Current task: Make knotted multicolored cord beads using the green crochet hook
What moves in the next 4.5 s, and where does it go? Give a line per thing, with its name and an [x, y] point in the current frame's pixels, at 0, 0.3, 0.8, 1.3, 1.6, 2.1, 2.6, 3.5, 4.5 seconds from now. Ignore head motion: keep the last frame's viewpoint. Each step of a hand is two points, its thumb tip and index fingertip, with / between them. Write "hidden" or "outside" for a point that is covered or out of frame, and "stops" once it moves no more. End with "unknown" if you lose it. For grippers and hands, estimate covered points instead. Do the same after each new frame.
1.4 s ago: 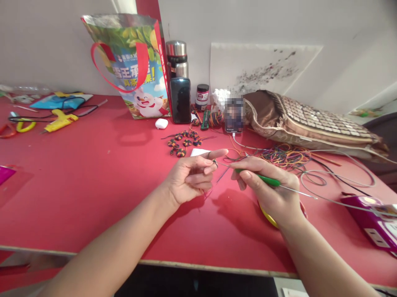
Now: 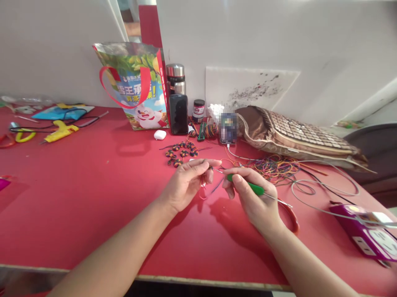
green crochet hook: [252, 187] [252, 185] [250, 189] [250, 195] [254, 192] [245, 188] [249, 185] [248, 180] [246, 188]
small knotted multicolored cord piece: [210, 169] [210, 166] [209, 167] [213, 172] [214, 173] [209, 172] [215, 179] [215, 171] [210, 173]
left hand: [211, 165]/[220, 163] [211, 165]/[216, 159] [213, 170]/[217, 147] [216, 171]/[216, 146] [217, 173]/[217, 147] [209, 174]/[218, 151] [214, 177]/[221, 150] [214, 171]/[223, 153] [212, 174]/[210, 143]
right hand: [234, 177]/[226, 174] [236, 176]/[228, 171] [233, 177]/[225, 174] [234, 180]/[226, 176] [236, 177]/[228, 178] [230, 178]/[222, 181] [236, 179]/[230, 185] [239, 172]/[231, 175] [232, 178]/[221, 177]

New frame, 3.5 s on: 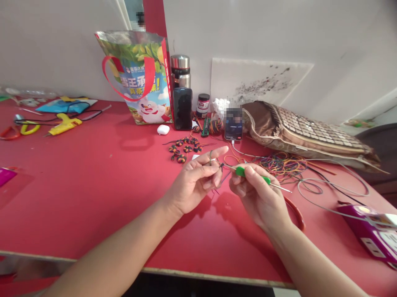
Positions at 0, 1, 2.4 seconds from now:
green crochet hook: [256, 177] [253, 185] [238, 198]
small knotted multicolored cord piece: [221, 167] [215, 169] [218, 175]
left hand: [220, 166]/[229, 148] [217, 169]/[215, 138] [221, 176]/[219, 142]
right hand: [246, 168]/[237, 171] [238, 174]/[227, 173] [223, 184]/[217, 173]

